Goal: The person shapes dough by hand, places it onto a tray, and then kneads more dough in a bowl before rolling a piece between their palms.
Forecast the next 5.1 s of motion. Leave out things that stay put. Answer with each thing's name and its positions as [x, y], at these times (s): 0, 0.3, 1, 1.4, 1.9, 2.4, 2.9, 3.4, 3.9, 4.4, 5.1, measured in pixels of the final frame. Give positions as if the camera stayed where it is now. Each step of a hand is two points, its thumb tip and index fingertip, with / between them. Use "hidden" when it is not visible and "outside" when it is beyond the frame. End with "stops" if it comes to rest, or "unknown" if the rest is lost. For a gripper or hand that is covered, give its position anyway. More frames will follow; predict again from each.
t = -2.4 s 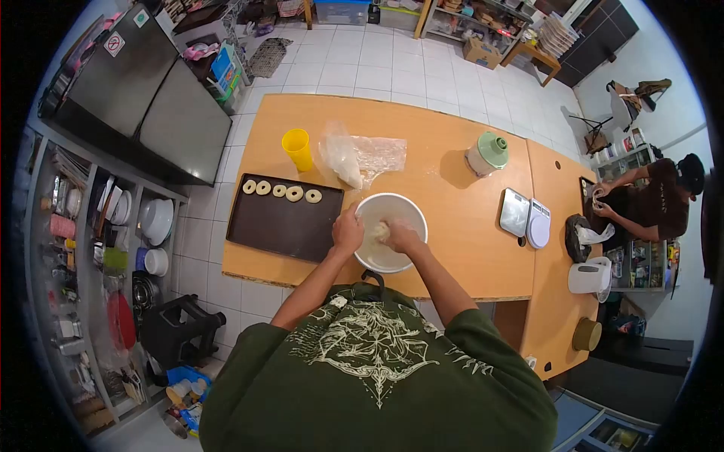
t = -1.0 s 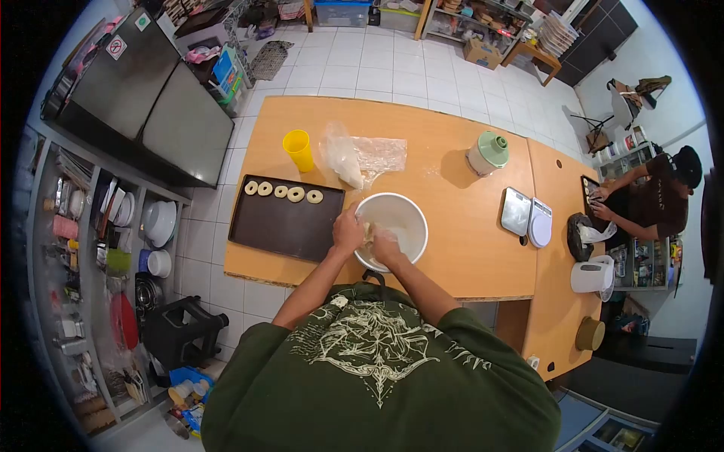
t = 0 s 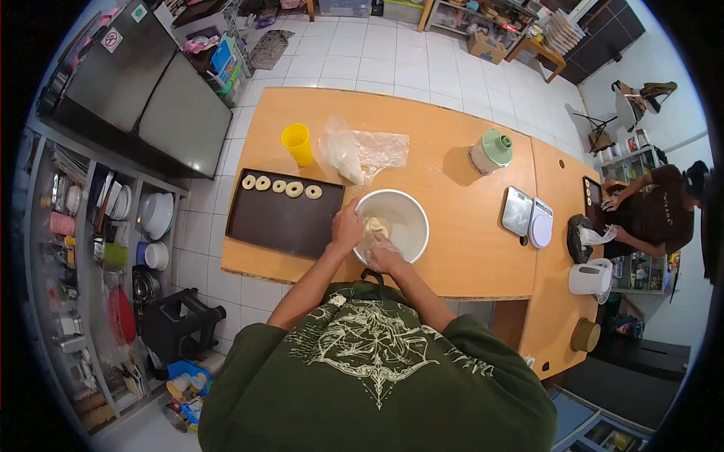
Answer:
right hand: [366, 247]/[371, 241] [367, 244]/[371, 227] [372, 240]/[375, 221] [376, 240]/[379, 234] [378, 239]/[379, 220] [368, 253]/[374, 241] [371, 235]/[377, 224] [372, 252]/[375, 251] [371, 245]/[371, 238] [366, 239]/[368, 237] [380, 229]/[387, 219]

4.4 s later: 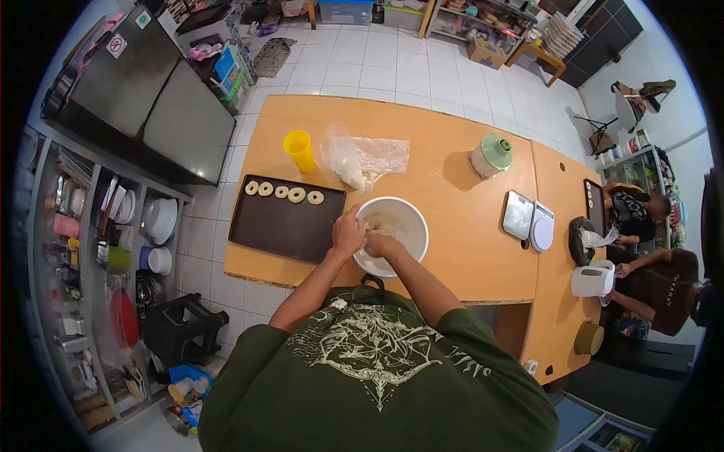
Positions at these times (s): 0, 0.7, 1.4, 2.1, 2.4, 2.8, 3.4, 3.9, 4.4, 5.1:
pale dough lump: [374, 229] [379, 229] [371, 243] [371, 235] [373, 234] [371, 247] [379, 232] [375, 233] [375, 232] [373, 245]
right hand: [368, 243]/[370, 242] [381, 233]/[388, 224] [365, 248]/[368, 245] [368, 244]/[368, 246] [371, 229]/[378, 221] [361, 248]/[363, 232] [377, 240]/[376, 225] [374, 234]/[377, 220] [371, 226]/[374, 219] [369, 221]/[376, 214]

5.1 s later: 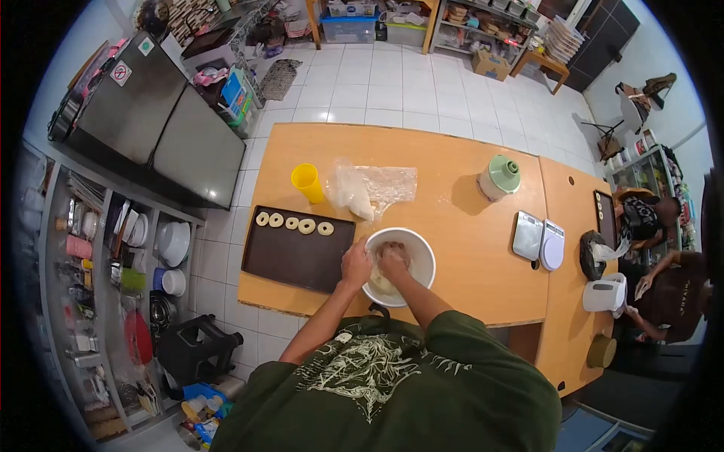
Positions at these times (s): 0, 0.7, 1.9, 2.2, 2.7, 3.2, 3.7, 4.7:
pale dough lump: [384, 275] [382, 268] [385, 259] [387, 265] [383, 260] [382, 257] [394, 262] [384, 267]
right hand: [378, 252]/[386, 244] [384, 274]/[387, 265] [380, 264]/[383, 249] [386, 277]/[387, 266] [377, 255]/[383, 253] [376, 258]/[381, 244] [387, 267]/[390, 256] [383, 276]/[389, 262]

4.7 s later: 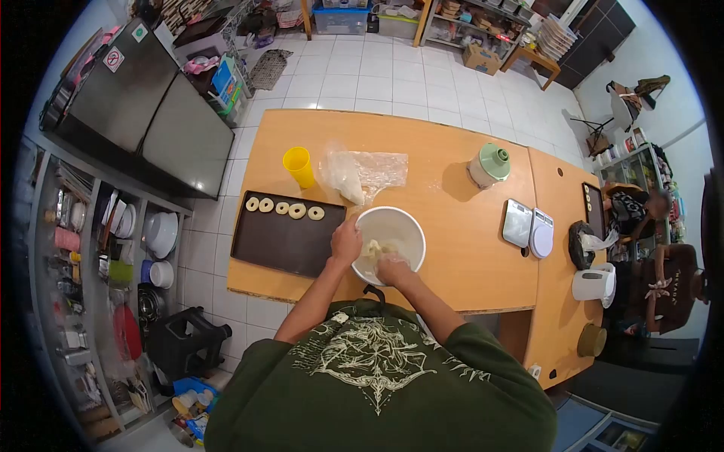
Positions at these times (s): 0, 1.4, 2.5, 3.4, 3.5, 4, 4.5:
right hand: [375, 260]/[380, 245] [372, 258]/[377, 243] [381, 254]/[383, 238] [377, 260]/[377, 246] [375, 263]/[377, 244] [377, 264]/[374, 239] [377, 272]/[380, 269]

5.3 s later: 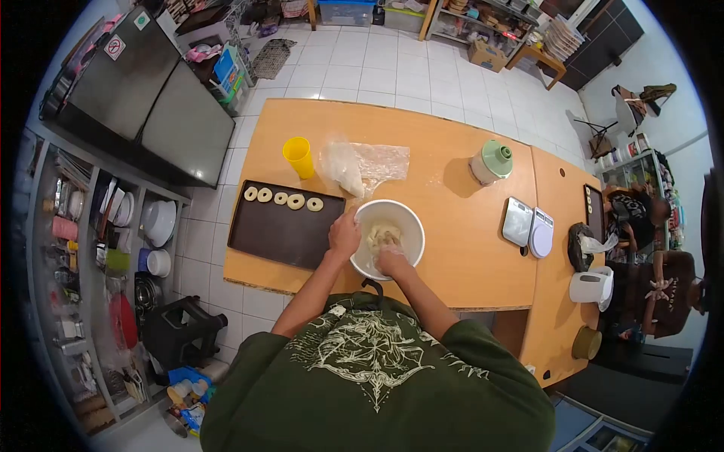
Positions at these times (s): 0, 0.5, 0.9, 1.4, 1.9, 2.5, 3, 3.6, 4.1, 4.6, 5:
pale dough lump: [384, 236] [380, 237] [377, 236] [381, 245] [369, 242] [371, 249] [369, 237] [378, 232] [379, 230] [374, 235] [377, 239]
right hand: [375, 256]/[379, 236] [381, 245]/[380, 232] [385, 232]/[388, 219] [376, 253]/[377, 250] [361, 247]/[362, 242] [368, 247]/[372, 232] [365, 242]/[370, 232] [367, 240]/[377, 238] [373, 233]/[382, 221] [379, 243]/[378, 232] [385, 238]/[381, 229]

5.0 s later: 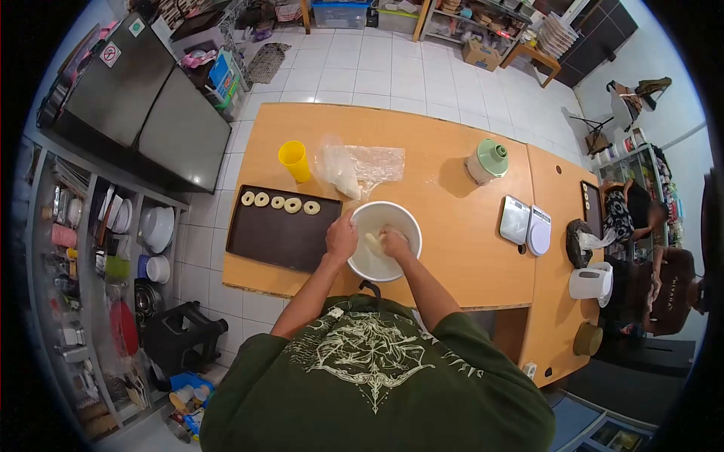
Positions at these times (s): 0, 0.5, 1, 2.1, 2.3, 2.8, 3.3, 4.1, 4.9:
pale dough lump: [374, 241] [371, 240] [368, 245] [373, 224] [370, 228] [373, 226] [374, 231] [372, 240] [375, 236]
right hand: [382, 239]/[378, 231] [381, 231]/[384, 222] [375, 243]/[374, 237] [369, 226]/[375, 217] [374, 237]/[376, 227] [368, 250]/[365, 232] [372, 253]/[362, 241] [380, 243]/[386, 220] [375, 243]/[369, 228]

